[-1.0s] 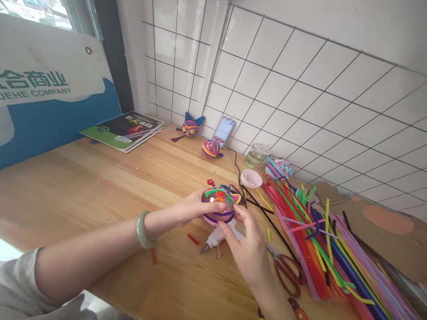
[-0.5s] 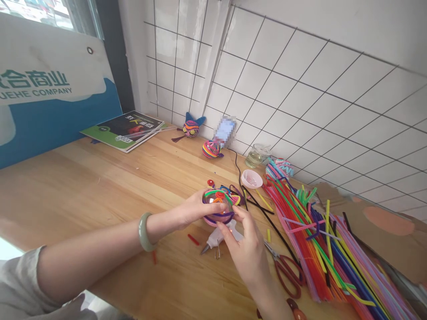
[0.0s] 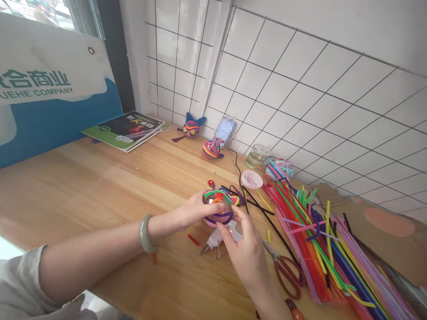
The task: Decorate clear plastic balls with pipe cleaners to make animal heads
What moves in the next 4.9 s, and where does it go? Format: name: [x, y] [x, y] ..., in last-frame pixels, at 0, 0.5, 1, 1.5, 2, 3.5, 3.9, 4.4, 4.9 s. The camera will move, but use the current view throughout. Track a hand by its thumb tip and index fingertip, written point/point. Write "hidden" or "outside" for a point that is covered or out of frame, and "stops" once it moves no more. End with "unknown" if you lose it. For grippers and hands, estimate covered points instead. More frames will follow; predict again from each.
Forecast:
clear ball decorated as an animal head with pink and yellow ears: [218, 206] [216, 206] [215, 207] [216, 211] [215, 210] [215, 211] [215, 210] [214, 210] [211, 188]
left hand: [228, 208]/[226, 206] [229, 205]/[226, 204] [229, 208]/[225, 205] [226, 194]/[229, 209] [228, 206]/[226, 209] [228, 210]/[224, 209] [227, 209]/[225, 208] [225, 209]/[224, 207] [219, 189]/[216, 182]
right hand: [221, 223]/[231, 207] [217, 230]/[221, 213] [217, 229]/[221, 214] [219, 230]/[219, 215] [219, 231]/[219, 215] [217, 232]/[219, 216] [219, 233]/[222, 214] [219, 233]/[223, 212] [257, 211]/[252, 209]

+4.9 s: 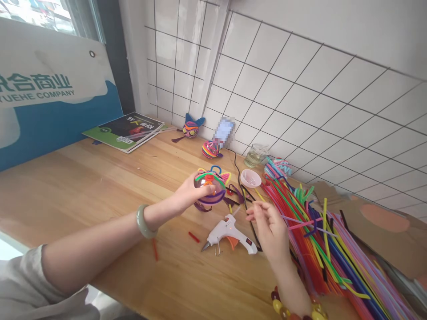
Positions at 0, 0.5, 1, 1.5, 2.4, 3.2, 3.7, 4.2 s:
clear ball decorated as an animal head with pink and yellow ears: [210, 187] [192, 165] [194, 169] [200, 172] [199, 175] [200, 177] [202, 176] [189, 161]
white hot glue gun: [224, 231] [225, 231] [239, 234] [234, 238] stops
left hand: [218, 187]/[215, 181] [199, 166]/[190, 157] [202, 170]/[192, 160] [209, 183]/[197, 163] [200, 167]/[203, 166] [202, 171]/[205, 170] [206, 174]/[203, 167] [193, 158]/[193, 155]
right hand: [255, 208]/[250, 206] [232, 237]/[237, 242] [249, 221]/[247, 220] [257, 211]/[252, 213] [254, 215]/[261, 235] [258, 216]/[264, 236] [259, 216]/[266, 237] [276, 214]/[269, 227]

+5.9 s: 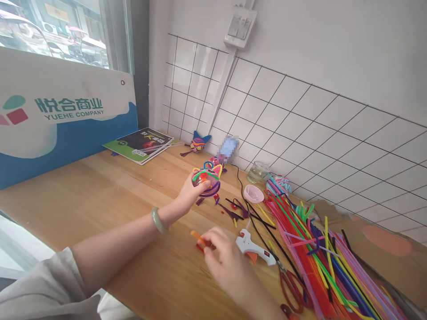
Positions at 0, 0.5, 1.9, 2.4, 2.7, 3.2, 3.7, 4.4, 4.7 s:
clear ball decorated as an animal head with pink and yellow ears: hidden [213, 190] hidden [212, 188] [206, 183] [198, 178] [206, 185] [221, 199] [222, 199]
short orange pipe cleaner: [199, 239] [237, 214] [306, 224] [234, 207] [248, 209] [333, 245] [278, 239] [246, 215] [247, 215]
right hand: [211, 248]/[201, 248] [222, 209]/[222, 214] [281, 217]/[282, 226] [225, 202]/[222, 203] [231, 205]/[229, 210] [300, 235]/[311, 259] [252, 232]/[256, 235] [227, 210]/[235, 212] [227, 211]/[236, 213]

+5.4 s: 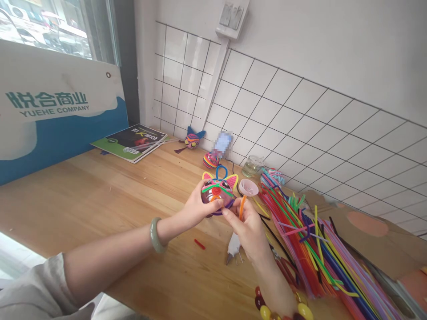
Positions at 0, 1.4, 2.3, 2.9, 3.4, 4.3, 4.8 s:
clear ball decorated as an animal head with pink and yellow ears: [218, 195] [216, 191] [223, 205] [222, 200] [222, 195] [225, 190] [216, 182]
short orange pipe cleaner: [242, 209] [243, 205] [253, 197] [255, 196] [250, 200] [239, 208] [240, 206]
left hand: [228, 200]/[217, 185] [226, 206]/[216, 180] [224, 225]/[220, 178] [228, 218]/[212, 166] [228, 214]/[211, 166] [221, 195]/[213, 169] [214, 181]/[216, 173]
right hand: [223, 207]/[230, 207] [226, 205]/[232, 203] [239, 194]/[238, 203] [243, 195]/[243, 208] unknown

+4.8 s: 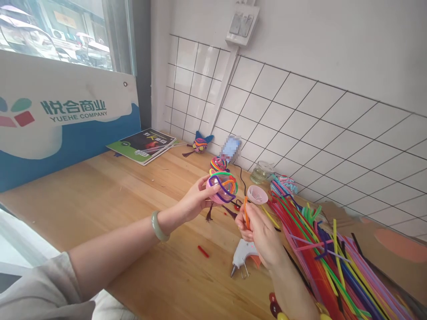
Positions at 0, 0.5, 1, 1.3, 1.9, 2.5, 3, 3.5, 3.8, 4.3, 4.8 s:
clear ball decorated as an animal head with pink and yellow ears: [222, 188] [227, 194] [228, 197] [228, 198] [228, 200] [229, 204] stops
short orange pipe cleaner: [246, 214] [232, 205] [231, 206] [230, 206] [231, 206] [231, 210] [232, 210] [234, 211] stops
left hand: [220, 186]/[222, 178] [228, 202]/[226, 189] [231, 202]/[229, 192] [230, 199]/[231, 195] [225, 193]/[233, 199] [226, 196]/[236, 202] [225, 195]/[237, 203] [227, 195]/[238, 202] [227, 196]/[234, 196] [226, 200]/[223, 198] [226, 201]/[228, 197]
right hand: [245, 202]/[240, 216] [239, 214]/[231, 209] [238, 215]/[228, 209] [237, 216]/[225, 208] [244, 217]/[229, 211] [247, 222]/[232, 218] [248, 224]/[233, 220] [251, 223]/[235, 221] [254, 220]/[238, 219] [251, 216]/[246, 216] [250, 215]/[246, 215]

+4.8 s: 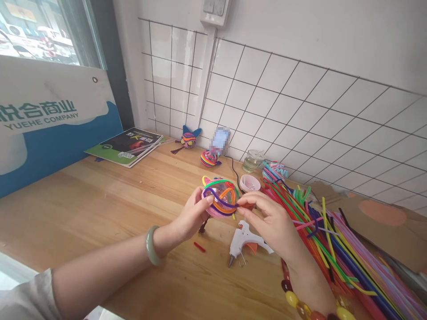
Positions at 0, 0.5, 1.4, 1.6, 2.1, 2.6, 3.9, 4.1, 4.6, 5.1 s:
short orange pipe cleaner: [225, 207] [225, 209] [218, 232] [220, 232] [237, 235] [233, 234] [232, 222] [236, 217] [240, 213] [236, 212]
left hand: [215, 195]/[218, 190] [214, 194]/[224, 189] [213, 191]/[214, 192] [213, 192]/[214, 192] [219, 197]/[219, 192] [219, 196]/[224, 191] [214, 191]/[223, 190] [216, 193]/[225, 190] stops
right hand: [241, 206]/[237, 207] [241, 210]/[231, 193] [217, 226]/[208, 223] [216, 224]/[209, 218] [227, 212]/[226, 211] [226, 211]/[225, 215] [228, 217]/[218, 214] [232, 215]/[222, 214] [233, 212]/[237, 216] [239, 212]/[238, 217]

